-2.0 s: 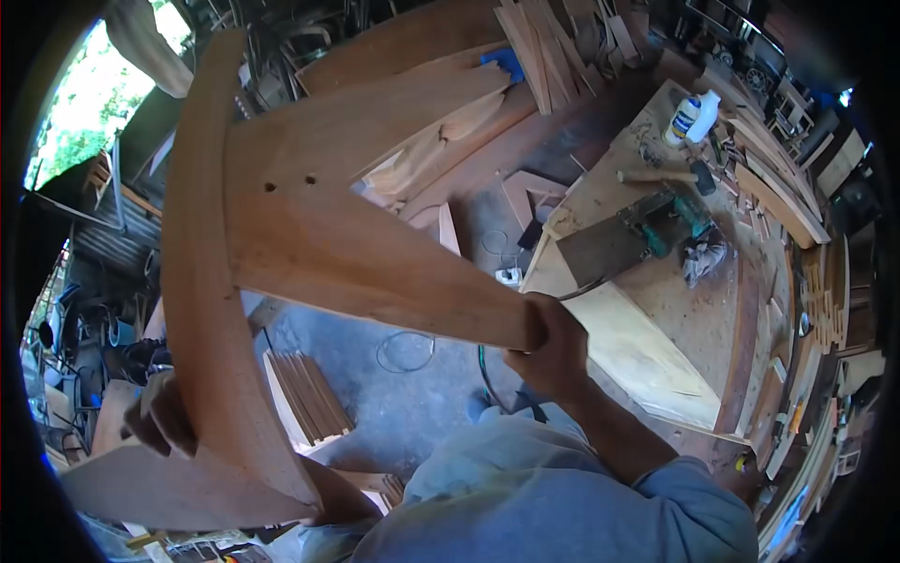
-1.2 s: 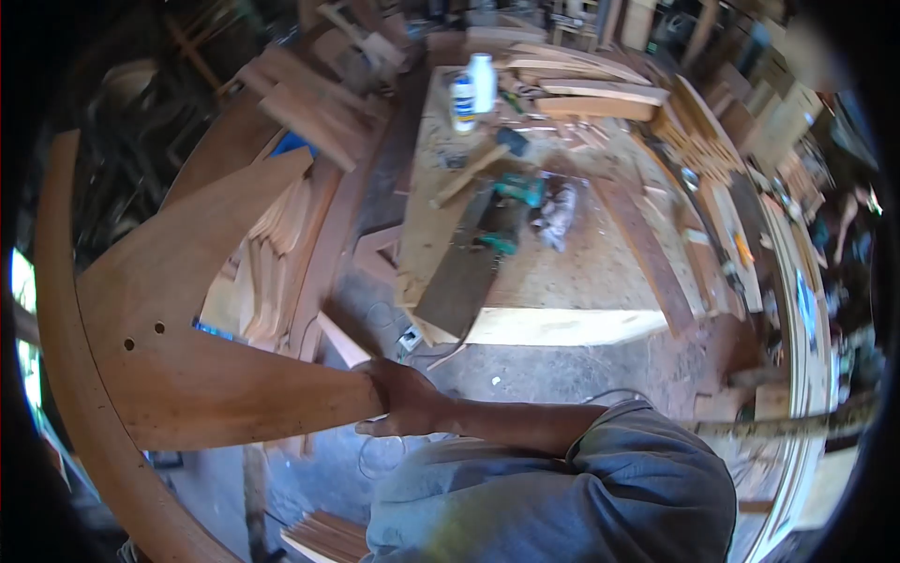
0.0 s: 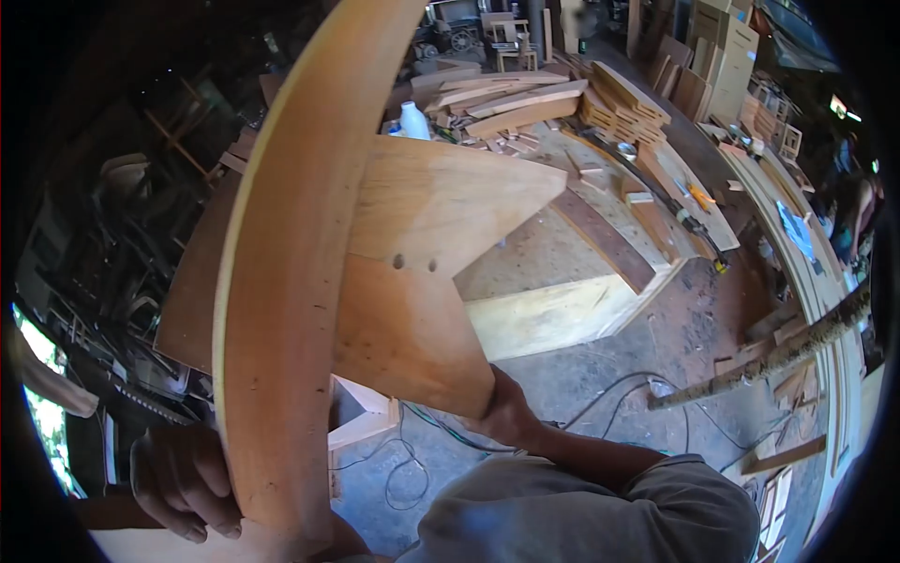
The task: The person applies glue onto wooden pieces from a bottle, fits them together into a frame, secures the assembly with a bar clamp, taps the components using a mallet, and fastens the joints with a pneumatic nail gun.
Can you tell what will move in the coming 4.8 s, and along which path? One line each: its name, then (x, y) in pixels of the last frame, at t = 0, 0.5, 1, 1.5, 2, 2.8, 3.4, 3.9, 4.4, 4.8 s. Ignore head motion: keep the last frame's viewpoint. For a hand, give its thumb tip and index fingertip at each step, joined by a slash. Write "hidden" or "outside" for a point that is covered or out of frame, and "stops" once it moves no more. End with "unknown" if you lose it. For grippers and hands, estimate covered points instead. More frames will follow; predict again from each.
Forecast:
assembled wooden chair side frame: (345, 281) (264, 228) (160, 396) (148, 389) (162, 318) (217, 153) (251, 111) (281, 76) (321, 45) (358, 46)
left hand: (174, 523)/(208, 531) (113, 444)/(180, 486) (157, 513)/(173, 516) (135, 463)/(136, 458) (135, 341)/(139, 327) (209, 132)/(220, 141) (245, 123)/(247, 117) (272, 74)/(275, 69) (290, 69)/(291, 67) (331, 66)/(336, 65)
right hand: (460, 420)/(468, 377) (445, 371)/(438, 331) (339, 423)/(327, 395) (284, 425)/(283, 401) (273, 346)/(277, 327) (260, 185)/(262, 186) (267, 144)/(270, 143) (310, 106)/(310, 97) (358, 65)/(361, 55) (379, 62)/(386, 57)

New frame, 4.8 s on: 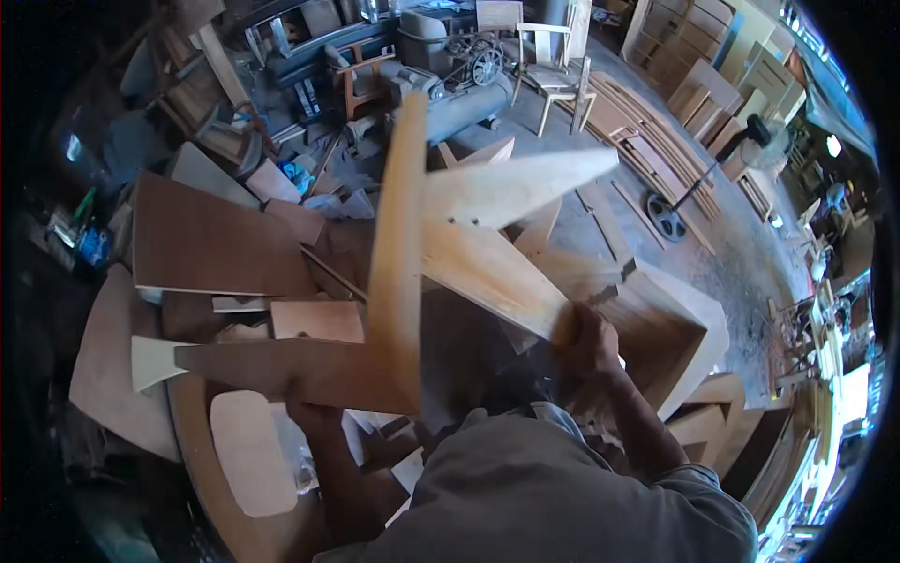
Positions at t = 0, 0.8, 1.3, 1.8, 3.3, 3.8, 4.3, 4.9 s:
assembled wooden chair side frame: (419, 246) (452, 194) (460, 191) (464, 200) (471, 198) (486, 193) (486, 193) hidden
left hand: (296, 377)/(303, 347) (396, 221)/(398, 225) (426, 214)/(429, 219) (434, 221)/(427, 212) (422, 230)/(420, 218) (402, 275)/(398, 274) (424, 290)/(417, 291) (569, 514)/(566, 511)
right hand: (556, 347)/(570, 310) (519, 193)/(523, 182) (519, 179)/(518, 169) (523, 191)/(518, 175) (514, 193)/(514, 174) (484, 345)/(488, 354) (511, 432)/(506, 439) outside

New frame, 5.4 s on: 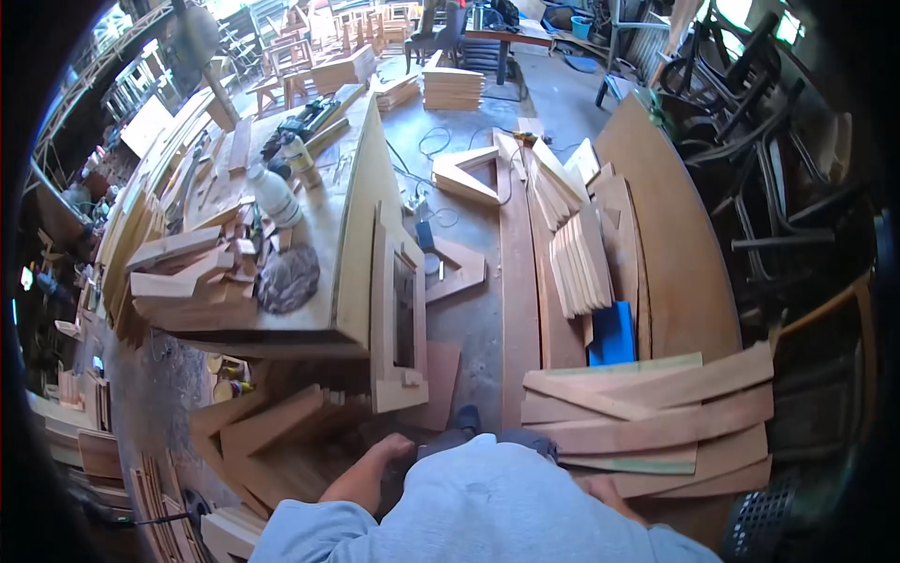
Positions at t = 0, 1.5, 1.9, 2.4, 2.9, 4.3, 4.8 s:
teal pneumatic nail gun: (312, 115) (312, 115) (312, 115) (312, 115) (312, 115) (299, 130) (305, 134)
left hand: (411, 433)/(415, 439) (428, 108)/(425, 114) (400, 110)/(399, 116) (410, 101)/(415, 106) (372, 107)/(375, 111) (435, 103)/(434, 103) (431, 120)/(439, 126)
right hand: (592, 464)/(590, 465) (529, 127)/(532, 131) (503, 92)/(506, 94) (415, 38)/(415, 41) (371, 57)/(371, 60) (322, 106)/(324, 107) (340, 104)/(334, 114)

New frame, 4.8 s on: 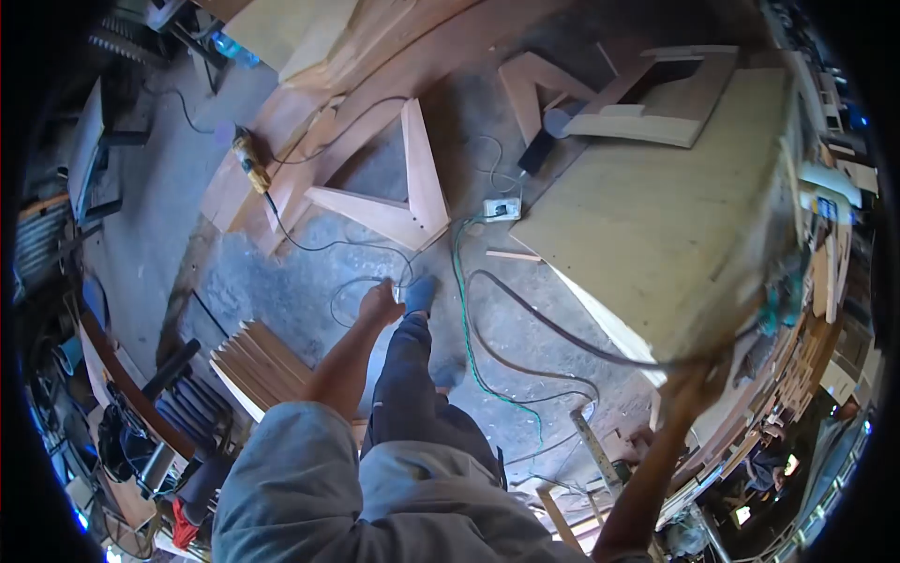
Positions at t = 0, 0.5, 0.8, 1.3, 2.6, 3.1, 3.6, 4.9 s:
V-shaped wooden leg piece: (419, 221) (419, 221) (426, 210) (461, 473) (727, 438) (746, 415) (747, 405) (771, 375)
crumpled rag: (756, 355) (756, 355) (756, 355) (756, 355) (786, 286) (780, 309) (748, 334) (746, 428)
left hand: (398, 307)/(390, 287) (432, 237)/(433, 198) (436, 239)/(435, 198) (483, 491)/(496, 436) (787, 308)/(790, 301) (786, 333)/(788, 323) (759, 365)/(760, 358) (721, 414)/(745, 396)
right hand: (712, 358)/(723, 340) (687, 393)/(731, 357) (728, 356)/(733, 350) (692, 416)/(725, 401) (698, 494)/(683, 490) (723, 472)/(708, 470) (724, 461)/(708, 461) (738, 431)/(732, 424)

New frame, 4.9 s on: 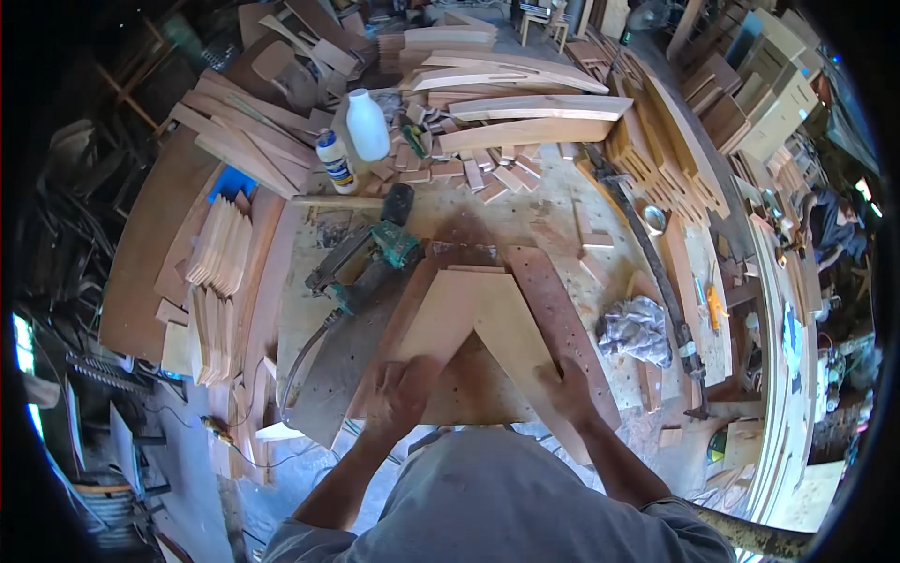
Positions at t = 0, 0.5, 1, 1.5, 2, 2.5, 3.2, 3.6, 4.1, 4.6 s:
V-shaped wooden leg piece: (474, 298) (464, 264) (454, 272) stops
L-shaped wooden piece: hidden hidden outside outside outside outside outside outside (345, 470) (550, 386)
left hand: (429, 394)/(418, 360) (414, 345)/(407, 324) (415, 366)/(414, 360) (423, 556)/(422, 555) outside outside outside outside outside (335, 441)/(324, 412)
right hand: (541, 372)/(545, 370) (513, 350)/(521, 311) (512, 352)/(516, 318) (512, 343)/(512, 308) (472, 397)/(470, 378) outside outside outside outside (547, 450)/(534, 433)

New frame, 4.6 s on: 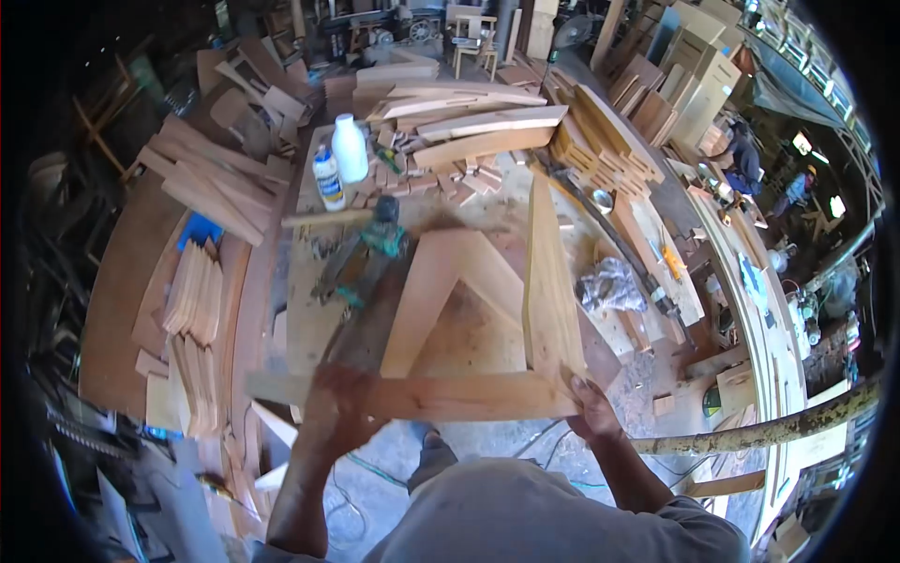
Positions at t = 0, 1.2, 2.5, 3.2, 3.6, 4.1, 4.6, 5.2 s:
L-shaped wooden piece: (554, 345) (525, 301) stops
curved slotted wooden slat: (492, 121) (492, 121) (478, 84) (490, 87) stops
curved slotted wooden slat: (485, 145) (485, 145) (485, 145) (495, 69) (481, 75) (502, 78) stops
reddish curved wooden slat: hidden hidden (517, 102) (517, 102) (517, 102) (509, 115) (479, 61) (465, 67)
left hand: (388, 414)/(376, 380) (464, 194)/(455, 170) (452, 88)/(448, 73) (465, 79)/(465, 62) (432, 77)/(438, 60) (477, 136)/(479, 122) (452, 64)/(454, 46) (455, 73)/(461, 59)
right hand: (577, 378)/(559, 371) (487, 182)/(489, 182) (476, 165)/(477, 168) stops

